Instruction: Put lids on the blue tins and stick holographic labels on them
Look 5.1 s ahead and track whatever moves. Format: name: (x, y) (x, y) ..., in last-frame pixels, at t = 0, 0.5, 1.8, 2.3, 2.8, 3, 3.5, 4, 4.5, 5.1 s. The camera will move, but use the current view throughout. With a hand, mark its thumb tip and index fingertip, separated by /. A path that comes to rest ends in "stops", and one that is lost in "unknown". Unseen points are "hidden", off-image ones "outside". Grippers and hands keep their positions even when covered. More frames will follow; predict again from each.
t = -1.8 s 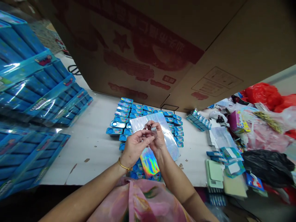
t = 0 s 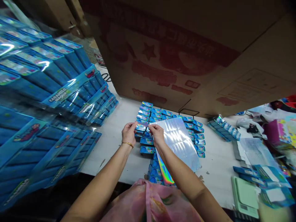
holographic label sheet: (176, 147) (176, 147) (172, 133) (170, 132) (168, 131) (167, 155) (170, 155) (173, 153) (174, 153) (172, 155)
holographic label: (142, 125) (137, 119) hidden hidden hidden hidden (141, 122) stops
left hand: (138, 122)/(135, 124) (133, 117)/(131, 118) (138, 121)/(139, 120) unknown
right hand: (149, 125)/(149, 127) (142, 120)/(142, 122) (155, 125)/(150, 122) unknown

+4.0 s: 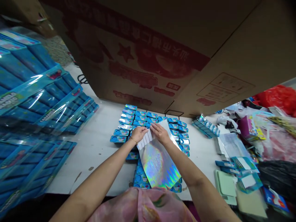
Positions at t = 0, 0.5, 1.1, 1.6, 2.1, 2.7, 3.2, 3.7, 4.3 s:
holographic label: hidden hidden hidden hidden (134, 141) (118, 132) (118, 133) (122, 132) (122, 132)
left hand: (149, 129)/(149, 133) (147, 130)/(147, 133) (148, 131)/(148, 134) (145, 131)/(146, 130) (129, 140)/(129, 138) (113, 131)/(111, 127) (111, 134)/(116, 131) (150, 128)/(149, 127) (151, 128)/(149, 127)
right hand: (154, 131)/(149, 128) (158, 132)/(156, 131) (152, 133)/(149, 130) (161, 138)/(159, 138) (137, 140)/(139, 142) (123, 132)/(123, 134) (124, 137)/(121, 133) (154, 127)/(151, 124) (152, 128)/(151, 126)

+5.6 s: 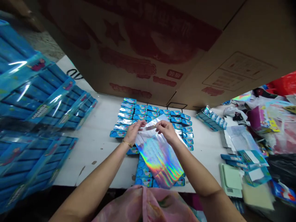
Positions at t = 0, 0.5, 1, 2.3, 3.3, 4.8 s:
row of blue tins: (125, 117) (125, 117) (125, 117) (125, 117) (97, 117) (98, 118)
holographic label: (149, 128) (116, 134) (115, 134) hidden hidden (90, 136)
left hand: (141, 121)/(145, 121) (111, 133)/(109, 129) (110, 133)/(109, 128) (128, 125)/(128, 116) (104, 125)/(103, 115) (129, 142)/(134, 141)
right hand: (156, 126)/(156, 128) (122, 133)/(123, 136) (120, 134)/(120, 136) (125, 119)/(127, 110) (130, 114)/(132, 106) (145, 145)/(144, 147)

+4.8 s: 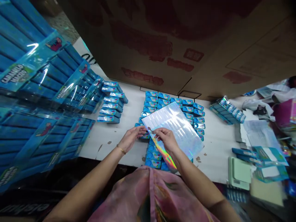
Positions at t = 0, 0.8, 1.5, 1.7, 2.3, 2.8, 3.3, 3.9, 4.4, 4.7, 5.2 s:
holographic label: (150, 132) (137, 137) (137, 135) (138, 135) hidden hidden hidden (140, 134) stops
holographic label: hidden hidden hidden hidden hidden hidden (172, 114) (138, 129) (138, 126) (139, 126) (140, 125)
left hand: (141, 126)/(145, 126) (133, 136)/(132, 132) (132, 135)/(131, 130) (133, 135)/(131, 131) (145, 121)/(146, 116) (166, 108)/(165, 109) (163, 106)/(167, 109) (134, 126)/(132, 123) (134, 124)/(133, 121) (131, 123)/(132, 120) (174, 110)/(173, 106)
right hand: (156, 130)/(155, 132) (142, 137)/(142, 138) (144, 135)/(143, 136) (144, 134)/(144, 136) (165, 121)/(162, 116) (171, 110)/(168, 107) (177, 116)/(176, 117) (144, 128)/(144, 129) (144, 126)/(144, 128) (145, 132)/(142, 126) (181, 107)/(178, 103)

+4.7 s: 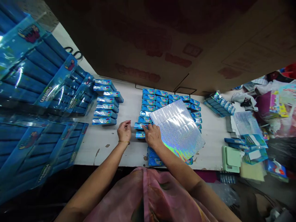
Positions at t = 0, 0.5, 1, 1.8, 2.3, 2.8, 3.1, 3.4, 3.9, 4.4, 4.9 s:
holographic label sheet: (177, 129) (174, 134) (176, 133) (178, 128) (178, 128) (178, 128) (178, 130) (177, 133) (180, 133) (183, 129) (183, 129)
holographic label: hidden hidden hidden hidden hidden hidden hidden hidden (187, 108) (157, 117) (142, 113)
left hand: (130, 124)/(131, 121) (173, 107)/(171, 104) (172, 103)/(172, 104) (140, 120)/(138, 115) (137, 118)/(136, 113) (134, 114)/(137, 112) (167, 107)/(167, 104) (176, 103)/(175, 103) (176, 102)/(176, 102) (154, 115)/(152, 112) (138, 112)/(135, 109)
right hand: (146, 132)/(142, 126) (180, 104)/(176, 100) (183, 109)/(180, 108) (150, 120)/(150, 122) (147, 119)/(146, 120) (150, 127)/(146, 120) (177, 112)/(172, 108) (180, 102)/(176, 98) (192, 109)/(190, 110) (165, 116)/(164, 118) (148, 113)/(147, 114)

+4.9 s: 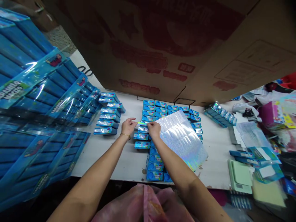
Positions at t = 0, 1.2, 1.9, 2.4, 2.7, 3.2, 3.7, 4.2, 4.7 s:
holographic label: hidden hidden hidden hidden (193, 120) (149, 125) (143, 118) stops
left hand: (138, 122)/(136, 119) (176, 114)/(175, 113) (177, 113)/(176, 114) (177, 113)/(176, 114) (178, 113)/(178, 113) (146, 123)/(144, 120) (141, 117)/(138, 113) (141, 116)/(141, 112) (140, 118)/(142, 120)
right hand: (148, 123)/(147, 124) (183, 111)/(180, 108) (183, 112)/(181, 108) (185, 115)/(183, 114) (196, 120)/(194, 121) (154, 124)/(154, 125) (149, 116)/(147, 119) (150, 117)/(149, 119) (150, 123)/(147, 118)

